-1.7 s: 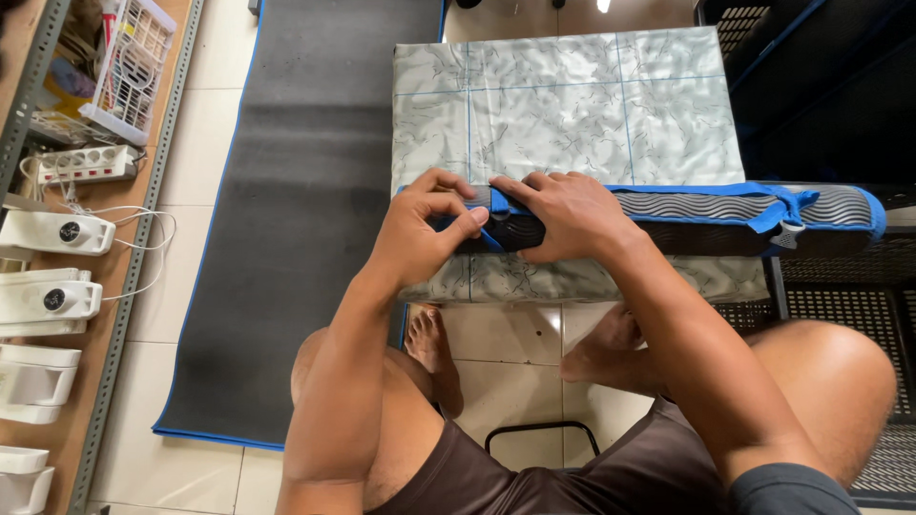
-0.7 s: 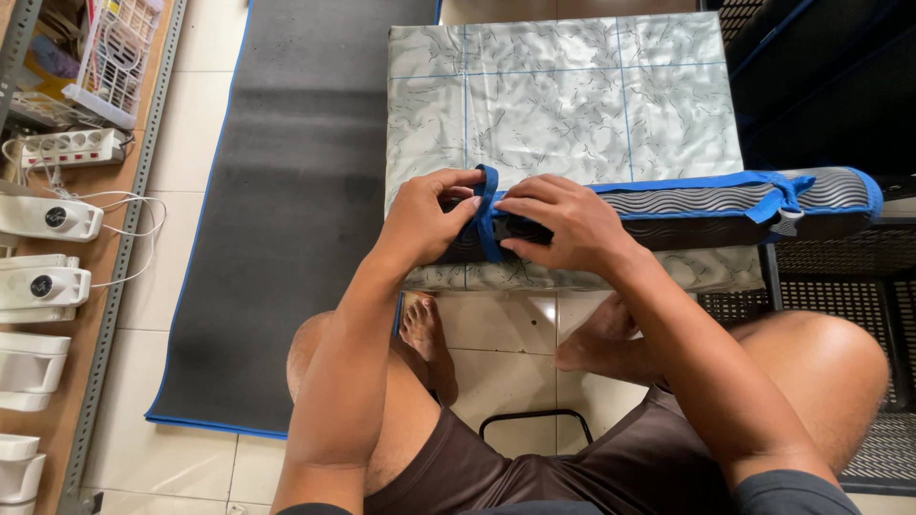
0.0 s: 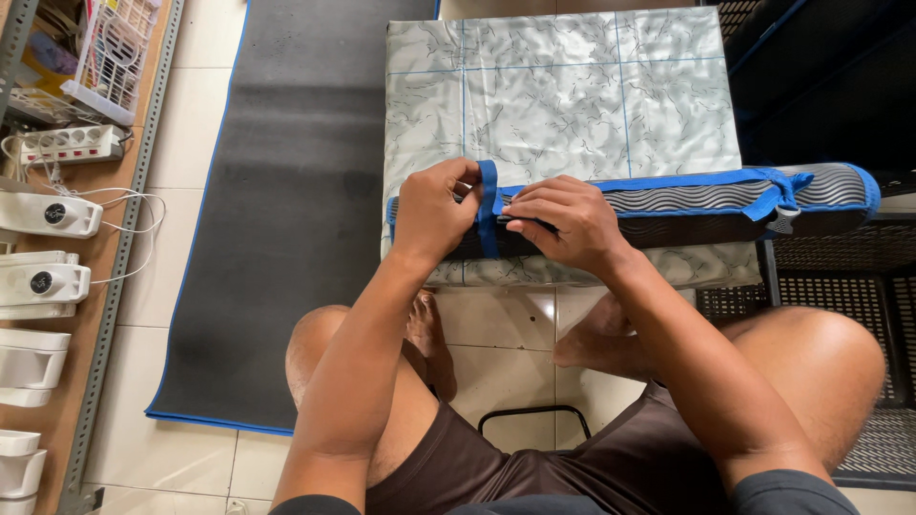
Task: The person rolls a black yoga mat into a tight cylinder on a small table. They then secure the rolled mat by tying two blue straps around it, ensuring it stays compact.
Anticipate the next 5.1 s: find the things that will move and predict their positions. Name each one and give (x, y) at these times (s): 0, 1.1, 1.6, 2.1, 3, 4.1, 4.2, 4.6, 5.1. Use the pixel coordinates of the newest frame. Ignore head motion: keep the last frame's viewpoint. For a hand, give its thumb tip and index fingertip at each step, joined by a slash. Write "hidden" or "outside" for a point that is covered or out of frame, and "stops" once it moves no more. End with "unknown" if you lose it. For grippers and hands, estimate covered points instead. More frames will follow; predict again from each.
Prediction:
left hand: (479, 186)/(488, 176) (511, 208)/(482, 181) (494, 247)/(493, 206) (495, 205)/(480, 201) (489, 196)/(476, 200) (501, 216)/(499, 200) (495, 224)/(501, 203) (484, 218)/(489, 200) (482, 215)/(481, 209)
right hand: (510, 221)/(506, 213) (502, 228)/(508, 191) (511, 214)/(515, 208) (522, 192)/(520, 193) (515, 217)/(511, 206) (495, 214)/(500, 201) (500, 212)/(503, 203) (500, 214)/(508, 206) (504, 235)/(491, 212)

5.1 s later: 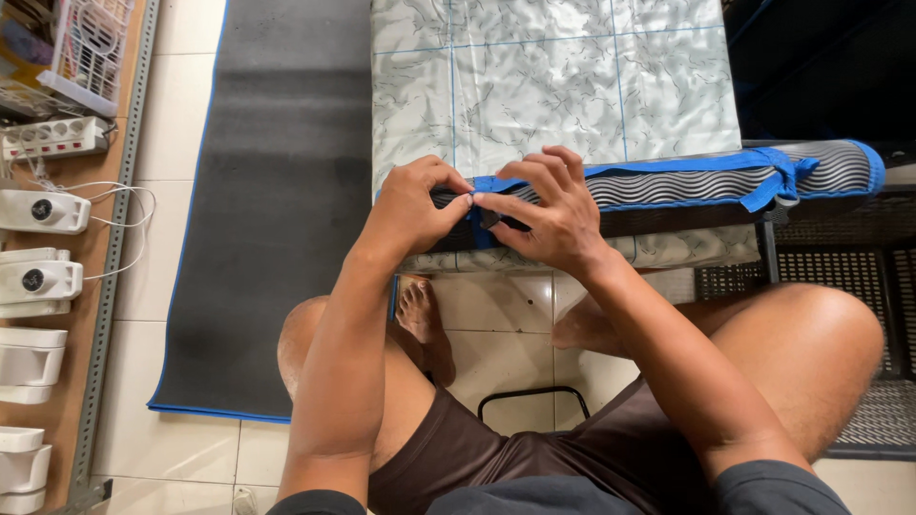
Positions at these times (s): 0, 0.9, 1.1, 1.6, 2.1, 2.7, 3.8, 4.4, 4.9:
left hand: (470, 200)/(469, 194) (459, 186)/(454, 184) (455, 200)/(472, 171) (483, 241)/(478, 198) (475, 221)/(474, 214) (474, 223)/(475, 205) (473, 220)/(472, 198) (479, 219)/(465, 218) (478, 215)/(464, 217)
right hand: (493, 220)/(479, 197) (488, 240)/(492, 236) (489, 241)/(492, 238) (488, 231)/(498, 224) (493, 235)/(499, 228) (496, 239)/(503, 237) (495, 230)/(501, 221) (498, 235)/(499, 224) (498, 238)/(498, 221)

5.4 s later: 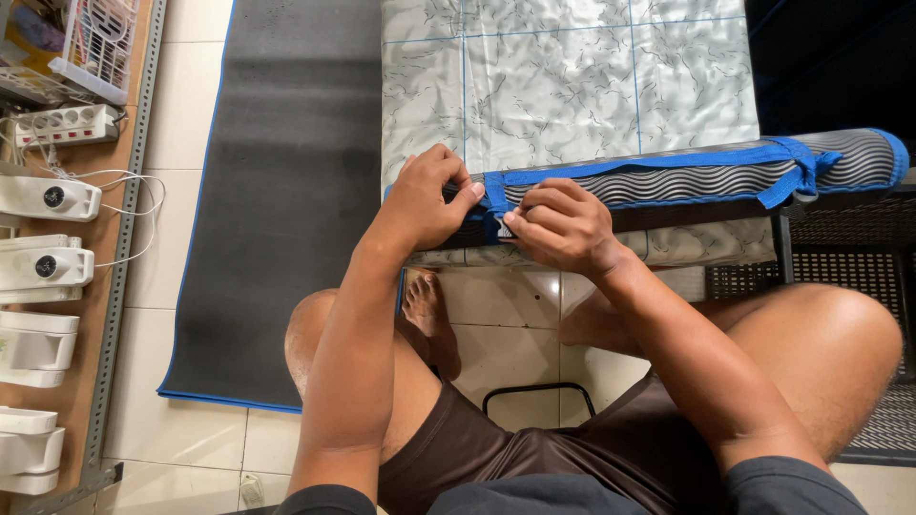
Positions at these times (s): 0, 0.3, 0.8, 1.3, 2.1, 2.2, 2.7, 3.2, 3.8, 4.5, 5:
left hand: (481, 188)/(466, 197) (474, 173)/(457, 187) (471, 170)/(456, 183) (476, 181)/(479, 158) (485, 220)/(487, 187) (484, 221)/(483, 190) (485, 225)/(480, 222) (482, 230)/(475, 230) (481, 221)/(480, 206) (484, 222)/(479, 199) (482, 213)/(478, 205)
right hand: (509, 231)/(510, 219) (510, 232)/(509, 227) (508, 231)/(507, 229) (505, 237)/(505, 226) (500, 234)/(504, 221) (503, 228)/(505, 219) (508, 237)/(506, 219) (510, 232)/(509, 223) (505, 225)/(509, 220) (521, 201)/(518, 186) (516, 203)/(521, 200)

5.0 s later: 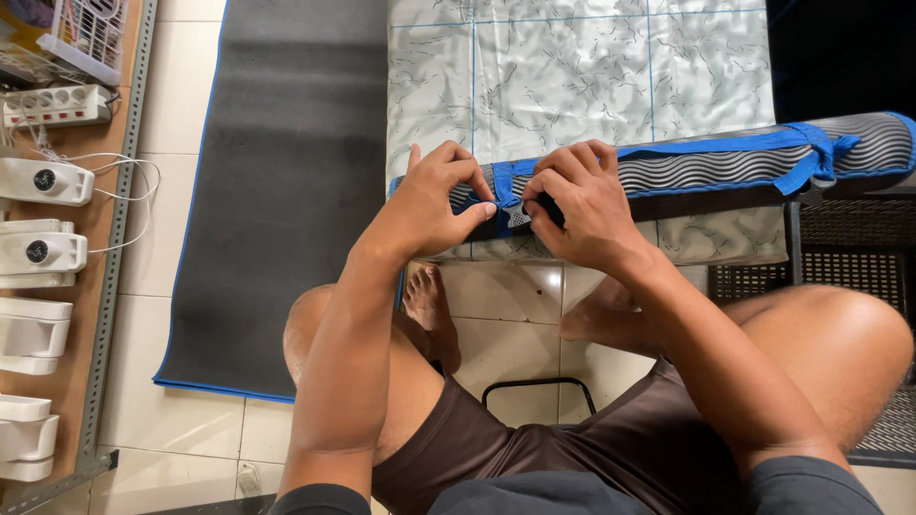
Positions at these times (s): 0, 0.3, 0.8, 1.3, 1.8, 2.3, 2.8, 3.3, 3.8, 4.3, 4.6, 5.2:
left hand: (493, 211)/(489, 203) (491, 209)/(491, 202) (491, 207)/(488, 200) (491, 204)/(488, 199) (490, 190)/(482, 189) (498, 227)/(495, 196) (501, 221)/(492, 194) (490, 207)/(490, 199) (488, 193)/(485, 186) (485, 188)/(482, 184) (489, 205)/(489, 175) (472, 230)/(439, 158)
right hand: (527, 201)/(534, 198) (535, 222)/(543, 217) (543, 231)/(549, 216) (511, 218)/(510, 212) (508, 227)/(515, 231) (515, 232)/(515, 218) (513, 235)/(515, 224) (506, 242)/(513, 231) (503, 236)/(510, 234) (505, 241)/(512, 234) (499, 244)/(504, 230) (830, 107)/(847, 88)

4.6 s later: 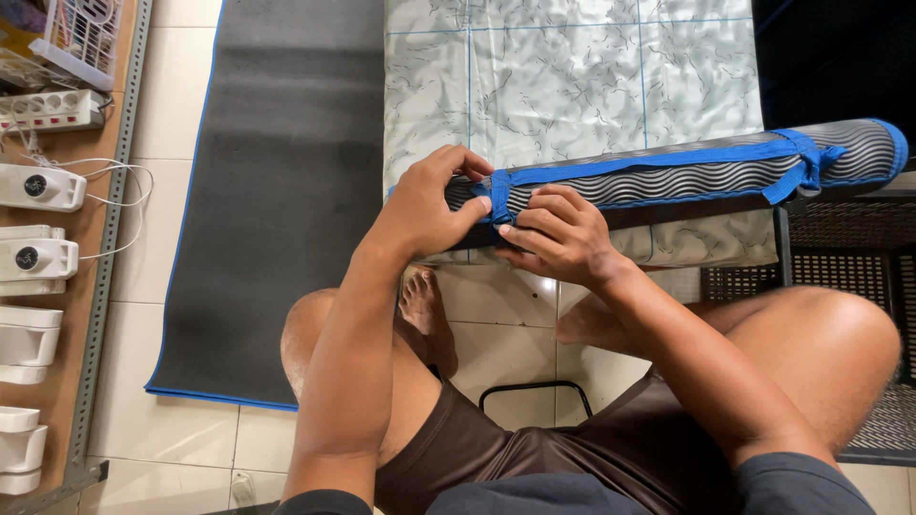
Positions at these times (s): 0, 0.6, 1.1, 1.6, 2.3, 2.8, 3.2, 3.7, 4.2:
rolled black yoga mat with blue trim: (646, 187) (638, 180) (640, 156) (602, 144) (577, 146) (580, 146) (576, 144) (579, 148) (578, 153)
blue strap with gray buckle: (499, 202) (499, 196) (504, 159) (472, 136) (448, 136) (451, 135) (446, 135) (447, 137) (442, 145)
left hand: (488, 205)/(488, 177) (471, 231)/(438, 161) (477, 155)/(418, 105) (362, 119)/(372, 110) (345, 126)/(352, 103) (341, 123)/(351, 110) (345, 124)/(345, 115) (348, 123)/(347, 118) (347, 134)/(340, 134)
right hand: (498, 244)/(503, 230) (817, 112)/(833, 94) (892, 122)/outside (864, 119)/(877, 92) (823, 133)/(840, 99) (814, 118)/(840, 99) (809, 114)/(830, 99) (809, 121)/(837, 105) (807, 126)/(827, 112)

